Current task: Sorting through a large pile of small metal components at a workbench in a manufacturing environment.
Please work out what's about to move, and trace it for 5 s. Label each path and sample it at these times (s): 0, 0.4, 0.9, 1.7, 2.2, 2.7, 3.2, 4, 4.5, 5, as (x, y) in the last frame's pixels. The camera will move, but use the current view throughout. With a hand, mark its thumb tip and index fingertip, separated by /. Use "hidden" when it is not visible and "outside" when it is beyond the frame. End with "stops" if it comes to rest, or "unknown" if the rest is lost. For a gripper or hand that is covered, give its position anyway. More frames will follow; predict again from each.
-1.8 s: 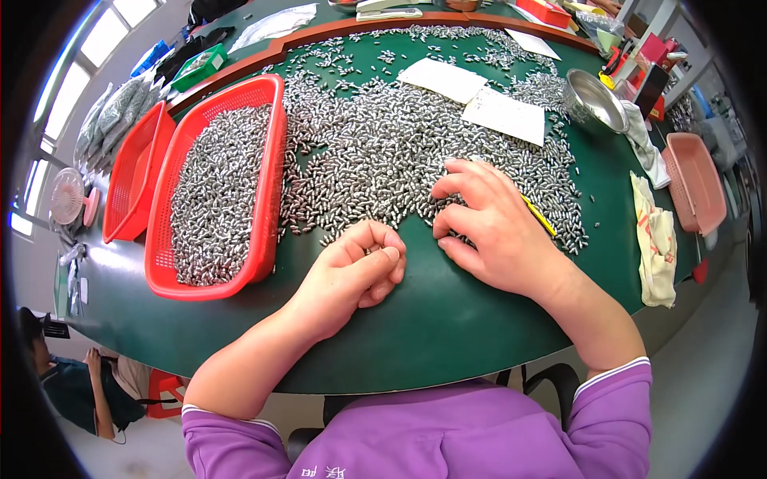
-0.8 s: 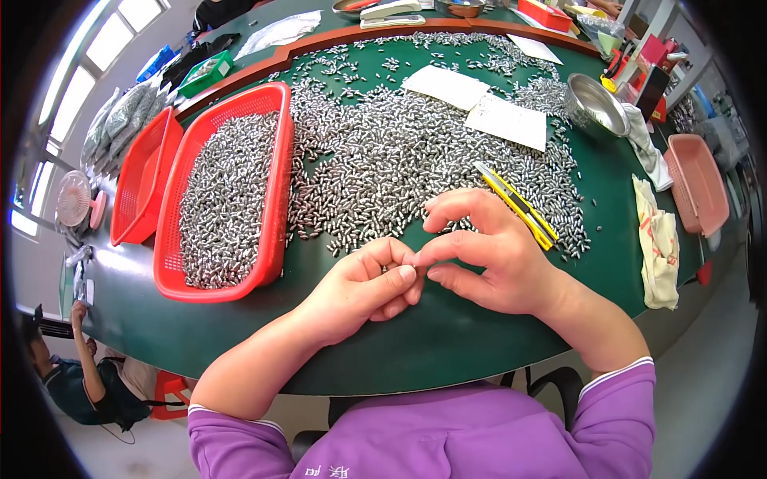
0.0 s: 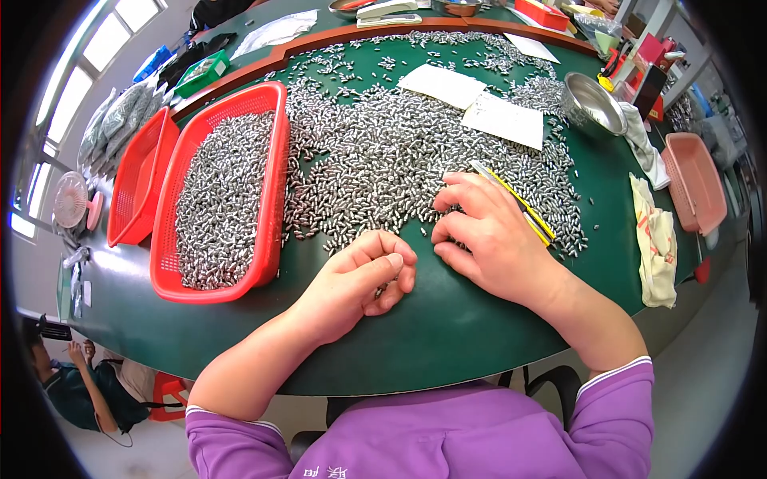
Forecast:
yellow utility knife: (515, 202) (515, 202) (515, 202) (515, 202) (504, 203) (492, 204) (450, 279) (442, 287) stops
handful of small silver metal components: (381, 287) (385, 269) (388, 268) (403, 261) (386, 263) (393, 267) (391, 272) (380, 273) stops
left hand: (397, 258)/(409, 259) (408, 270)/(413, 271) (409, 268)/(412, 273) (400, 256)/(406, 261) (397, 267)/(398, 261) (387, 275)/(379, 266) (387, 280)/(380, 268) (385, 279)/(375, 275) (387, 279)/(374, 275) unknown
right hand: (447, 248)/(447, 238) (430, 271)/(429, 256) (431, 272)/(426, 256) (441, 245)/(430, 227) (476, 208)/(470, 177) (491, 221)/(484, 187) (446, 289)/(431, 265) (435, 292)/(419, 273) stops

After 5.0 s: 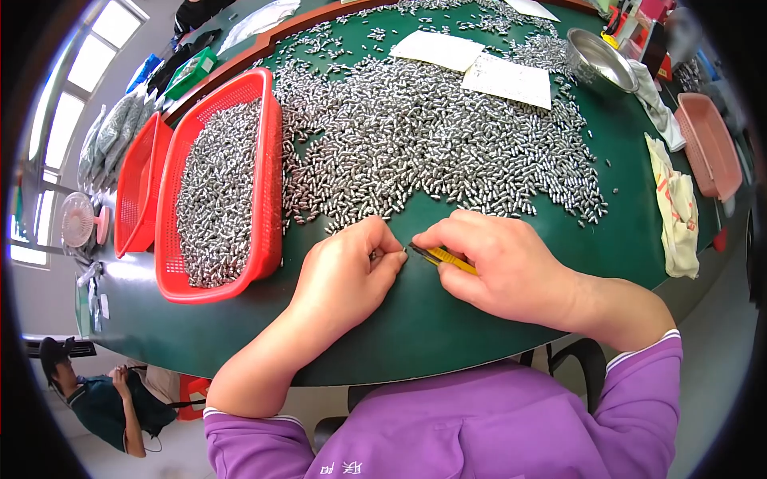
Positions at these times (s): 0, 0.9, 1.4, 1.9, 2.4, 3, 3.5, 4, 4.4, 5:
yellow utility knife: (453, 260) (451, 258) (488, 215) (525, 170) (525, 170) (525, 170) (525, 170) (525, 170) (525, 170) (513, 157)
handful of small silver metal components: (386, 252) (387, 251) (387, 243) (415, 247) (390, 246) (393, 245) (395, 246) (405, 236) (389, 246) (385, 252)
right hand: (448, 267)/(427, 246) (448, 265)/(426, 245) (470, 192)/(460, 163) (435, 252)/(435, 239) (464, 197)/(459, 182) (440, 234)/(441, 220) (434, 245)/(426, 232) (458, 205)/(449, 192) (439, 250)/(431, 233) (512, 163)/(514, 138)

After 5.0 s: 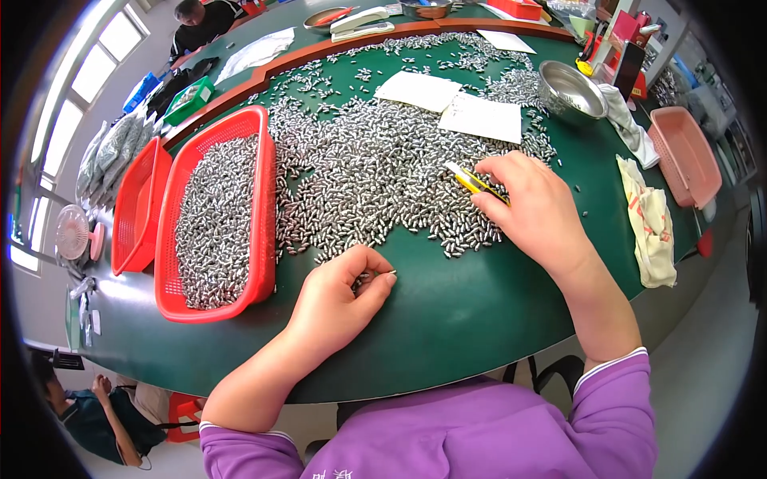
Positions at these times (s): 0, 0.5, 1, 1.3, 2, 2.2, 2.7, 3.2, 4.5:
yellow utility knife: (484, 189) (452, 254) (438, 284) (431, 288) (431, 285) (429, 283) (479, 182) (502, 202) (502, 202)
left hand: (390, 278)/(383, 273) (385, 285)/(377, 273) (383, 285)/(375, 278) (382, 287)/(371, 282) (383, 289)/(370, 286) (381, 289)/(368, 286) (381, 273)/(373, 272) (388, 266)/(394, 276) (392, 270)/(399, 272)
right hand: (484, 194)/(486, 172) (456, 260)/(449, 234) (437, 292)/(430, 273) (425, 294)/(417, 278) (425, 290)/(412, 275) (422, 289)/(409, 277) (466, 187)/(456, 168) (414, 275)/(414, 265) (411, 272)/(405, 258)

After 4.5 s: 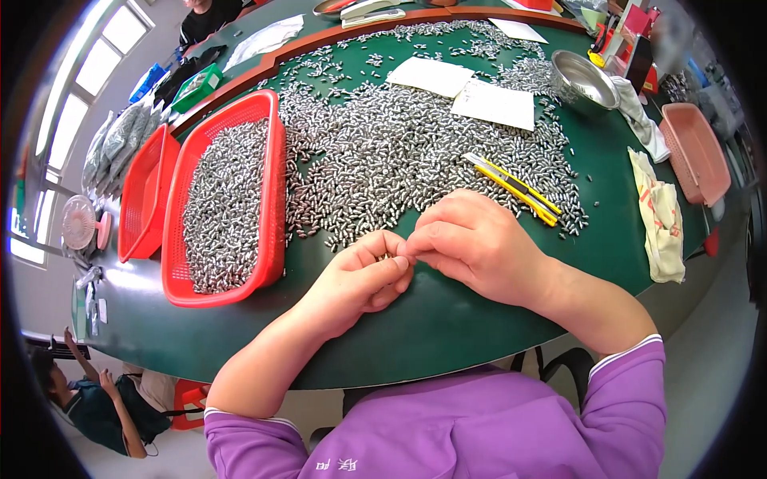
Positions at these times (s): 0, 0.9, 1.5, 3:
yellow utility knife: (514, 188) (514, 188) (488, 172) (533, 210)
handful of small silver metal components: (387, 256) (395, 258) (390, 255) (455, 324)
left hand: (403, 255)/(410, 257) (401, 252)/(413, 262) (402, 252)/(412, 257) (447, 327)/(439, 321)
right hand: (422, 257)/(417, 242) (439, 246)/(423, 245) (480, 190)/(476, 163) (471, 327)/(472, 319)

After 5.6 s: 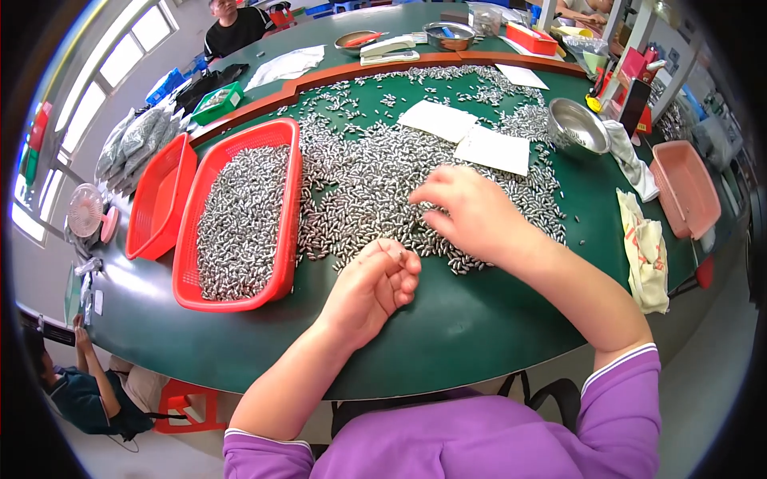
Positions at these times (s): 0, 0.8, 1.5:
left hand: (394, 253)/(398, 255) (398, 251)/(401, 252) (402, 260)/(417, 257)
right hand: (431, 216)/(419, 200) (460, 225)/(439, 213) (463, 280)/(461, 275)

